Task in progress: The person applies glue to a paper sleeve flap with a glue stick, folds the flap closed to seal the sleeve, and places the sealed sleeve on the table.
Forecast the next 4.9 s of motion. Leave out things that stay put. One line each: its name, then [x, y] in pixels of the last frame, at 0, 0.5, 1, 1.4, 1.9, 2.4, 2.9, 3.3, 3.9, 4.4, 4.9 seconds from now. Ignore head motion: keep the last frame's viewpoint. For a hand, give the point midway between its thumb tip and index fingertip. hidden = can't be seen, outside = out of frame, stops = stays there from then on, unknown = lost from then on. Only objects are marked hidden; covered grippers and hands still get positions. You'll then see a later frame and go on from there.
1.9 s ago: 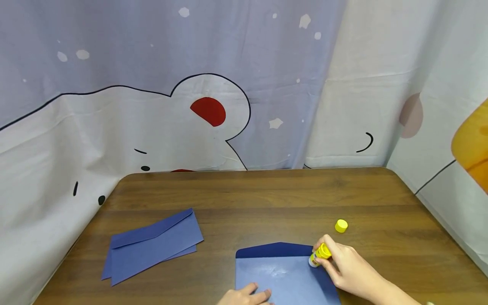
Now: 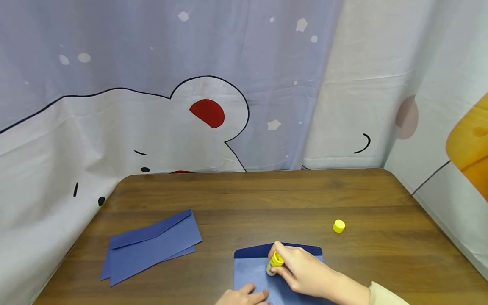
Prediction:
yellow glue stick: [274, 263] [301, 263] [314, 240] [311, 221] [294, 221] [273, 240] [268, 249] [272, 252] [279, 254] [289, 259] [297, 256]
left hand: outside outside [269, 263] [270, 265] [271, 276] [274, 283] [278, 285] [278, 286] [278, 289] [273, 289] [261, 290]
right hand: [270, 262] [294, 261] [315, 239] [312, 221] [293, 223] [274, 240] [269, 248] [273, 248] [280, 252] [289, 256] [296, 253]

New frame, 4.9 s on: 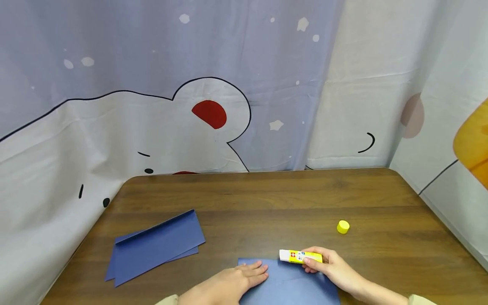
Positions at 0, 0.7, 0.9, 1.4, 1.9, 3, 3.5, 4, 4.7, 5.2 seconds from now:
yellow glue stick: [300, 257] [305, 259] [304, 260] [297, 254] [292, 261] [311, 249] [320, 237] [319, 241] [322, 237] [328, 227]
blue paper envelope: [158, 248] [158, 248] [158, 248] [158, 248] [158, 248] [158, 248] [158, 248] [158, 248] [176, 233] [241, 258]
left hand: [263, 292] [248, 282] [250, 283] [275, 285] [276, 287] [248, 279] [225, 254] unknown
right hand: [299, 254] [303, 257] [304, 259] [296, 253] [293, 258] [309, 249] [320, 237] [320, 241] [322, 237] [328, 228]

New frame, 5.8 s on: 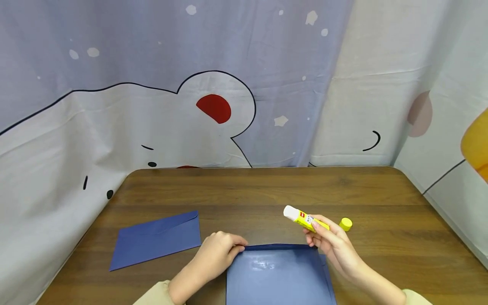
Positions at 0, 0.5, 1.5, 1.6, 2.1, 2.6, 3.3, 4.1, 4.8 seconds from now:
yellow glue stick: [307, 221] [289, 256] [293, 264] [297, 249] [276, 240] [272, 246] [277, 251] [302, 259] [311, 259]
blue paper envelope: [278, 276] [279, 280] [283, 285] [284, 284] [282, 285] [282, 285] [283, 285] [285, 284] [287, 283]
left hand: [246, 246] [254, 259] [258, 264] [260, 269] [270, 273] [274, 276] [279, 285] [267, 285] [247, 276]
right hand: [307, 221] [284, 254] [287, 261] [291, 248] [279, 236] [274, 245] [279, 251] [304, 256] [312, 255]

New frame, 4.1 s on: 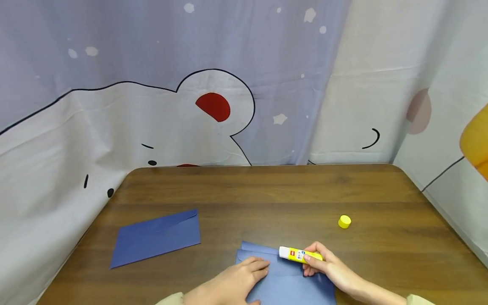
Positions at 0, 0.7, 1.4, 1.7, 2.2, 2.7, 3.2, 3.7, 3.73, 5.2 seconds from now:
yellow glue stick: [300, 256] [310, 256] [321, 244] [332, 231] [339, 232] [343, 244] [345, 247] [337, 245] [336, 244] [293, 233]
blue paper envelope: [268, 250] [268, 250] [279, 246] [273, 259] [260, 286] [192, 244] hidden hidden hidden hidden
blue paper envelope: [284, 280] [286, 280] [285, 277] [285, 276] [256, 260] [181, 226] [164, 233] [162, 237] stops
left hand: [266, 282] [246, 273] [268, 260] [272, 261] [242, 247] [175, 214] [157, 222] [164, 216] [167, 214] [284, 233]
right hand: [302, 254] [311, 252] [322, 243] [334, 231] [342, 234] [346, 245] [347, 248] [339, 246] [338, 245] [306, 238]

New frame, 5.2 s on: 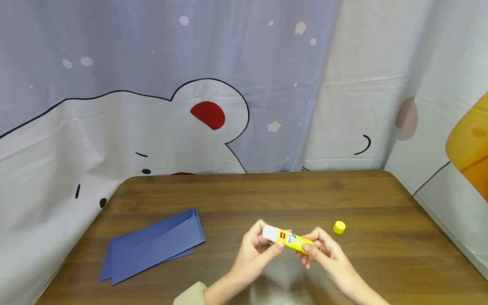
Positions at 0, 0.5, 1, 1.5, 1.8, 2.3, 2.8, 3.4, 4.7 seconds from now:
yellow glue stick: [288, 239] [288, 242] [287, 237] [283, 238] [281, 236] [270, 235] [277, 240] [286, 244] [331, 238]
yellow glue stick cap: [339, 227] [339, 227] [339, 227] [339, 227] [339, 227] [339, 227] [318, 219] [306, 238] [336, 227]
left hand: [279, 239] [284, 233] [284, 233] [279, 231] [278, 232] [274, 227] [287, 234] [297, 240] [285, 239]
right hand: [301, 244] [300, 245] [291, 248] [291, 244] [290, 245] [318, 223] [318, 219] [305, 237] [327, 226]

